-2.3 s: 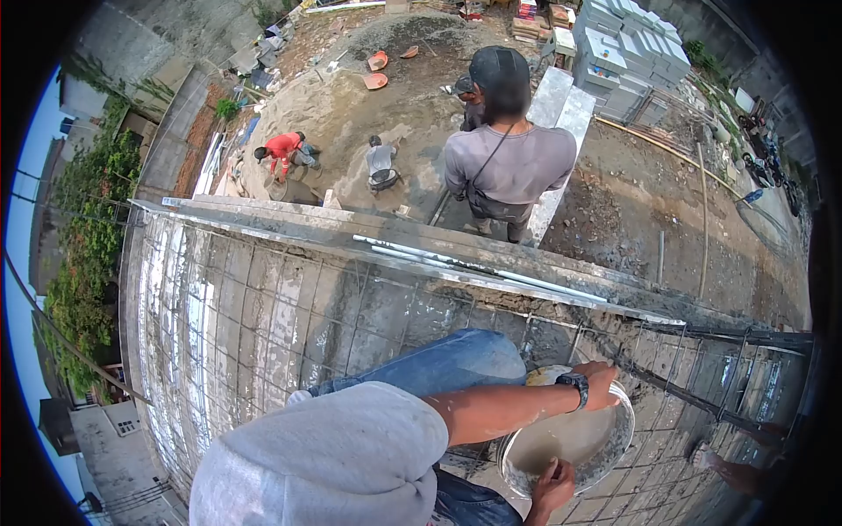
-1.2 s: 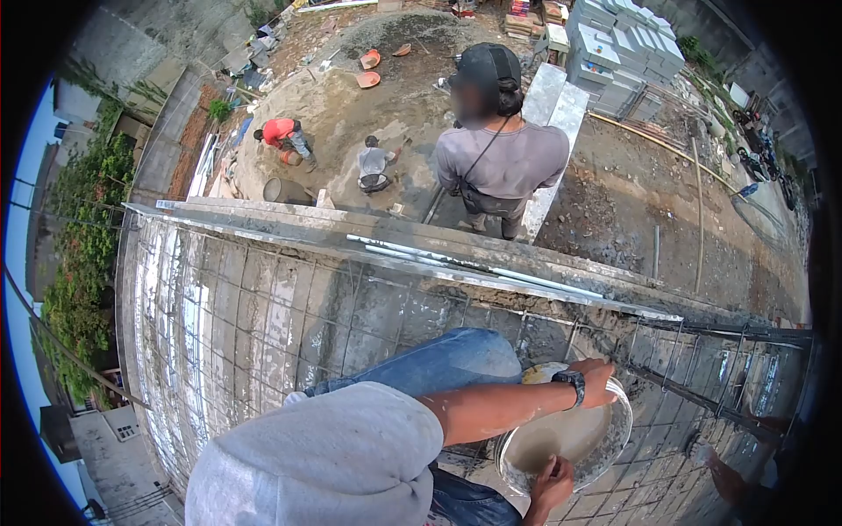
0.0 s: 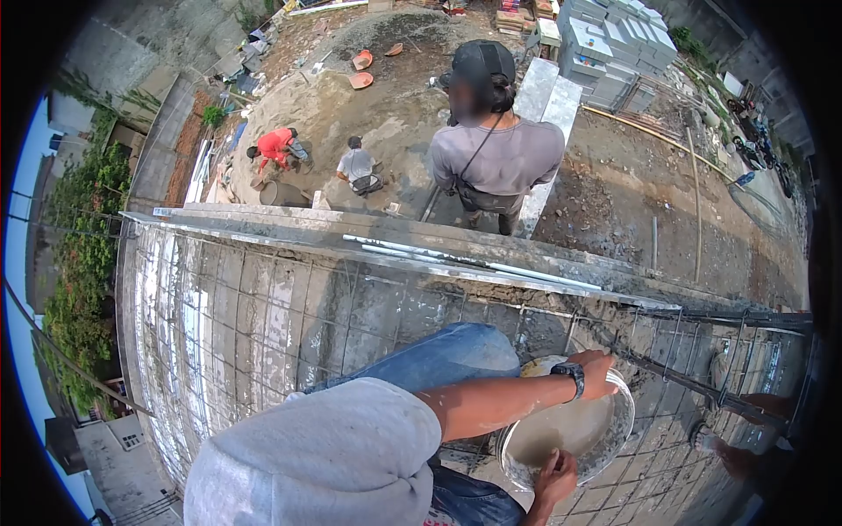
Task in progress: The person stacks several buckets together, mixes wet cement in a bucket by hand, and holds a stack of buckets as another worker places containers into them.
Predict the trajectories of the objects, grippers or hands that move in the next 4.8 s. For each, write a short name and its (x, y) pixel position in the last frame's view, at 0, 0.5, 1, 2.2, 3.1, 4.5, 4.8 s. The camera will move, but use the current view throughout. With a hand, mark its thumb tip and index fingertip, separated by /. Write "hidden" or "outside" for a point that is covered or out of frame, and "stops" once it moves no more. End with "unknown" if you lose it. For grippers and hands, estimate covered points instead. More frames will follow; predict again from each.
right hand: (555, 452)/(557, 453) (555, 455)/(557, 459) (554, 453)/(558, 457) (528, 409)/(536, 412) (547, 431)/(550, 436) (551, 451)/(554, 457) (551, 452)/(554, 457)

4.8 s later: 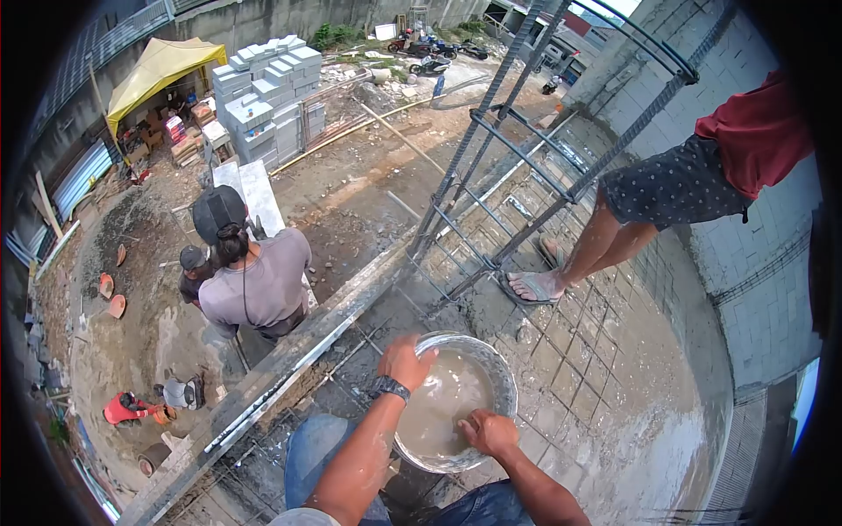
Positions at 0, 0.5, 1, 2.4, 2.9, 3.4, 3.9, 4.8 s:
right hand: (462, 425)/(473, 422) (463, 423)/(472, 420) (466, 420)/(474, 419) (460, 425)/(474, 420) (452, 415)/(457, 417) (380, 416)/(383, 417) (443, 406)/(452, 400) (417, 404)/(424, 399)

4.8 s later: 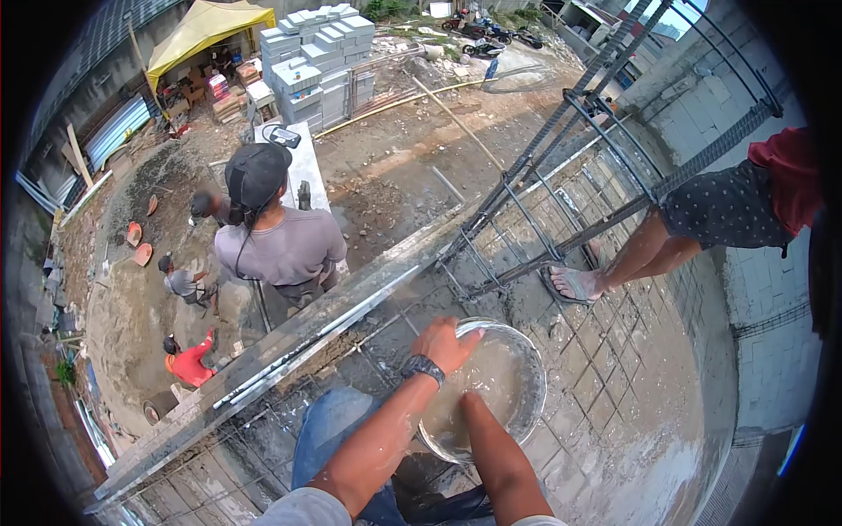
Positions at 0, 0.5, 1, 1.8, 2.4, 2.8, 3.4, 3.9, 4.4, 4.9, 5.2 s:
left hand: (478, 332)/(456, 324) (478, 330)/(457, 328) (477, 338)/(456, 327) (472, 343)/(454, 326) (473, 343)/(455, 325) (473, 342)/(455, 326) (467, 347)/(451, 329) (478, 336)/(458, 329) (485, 322)/(460, 326) stops
right hand: (441, 387)/(449, 383) (486, 421)/(497, 410) (487, 417)/(502, 415) (488, 414)/(498, 412) (489, 412)/(499, 412) (489, 412)/(499, 412) (483, 419)/(495, 420) (488, 414)/(499, 413) stops

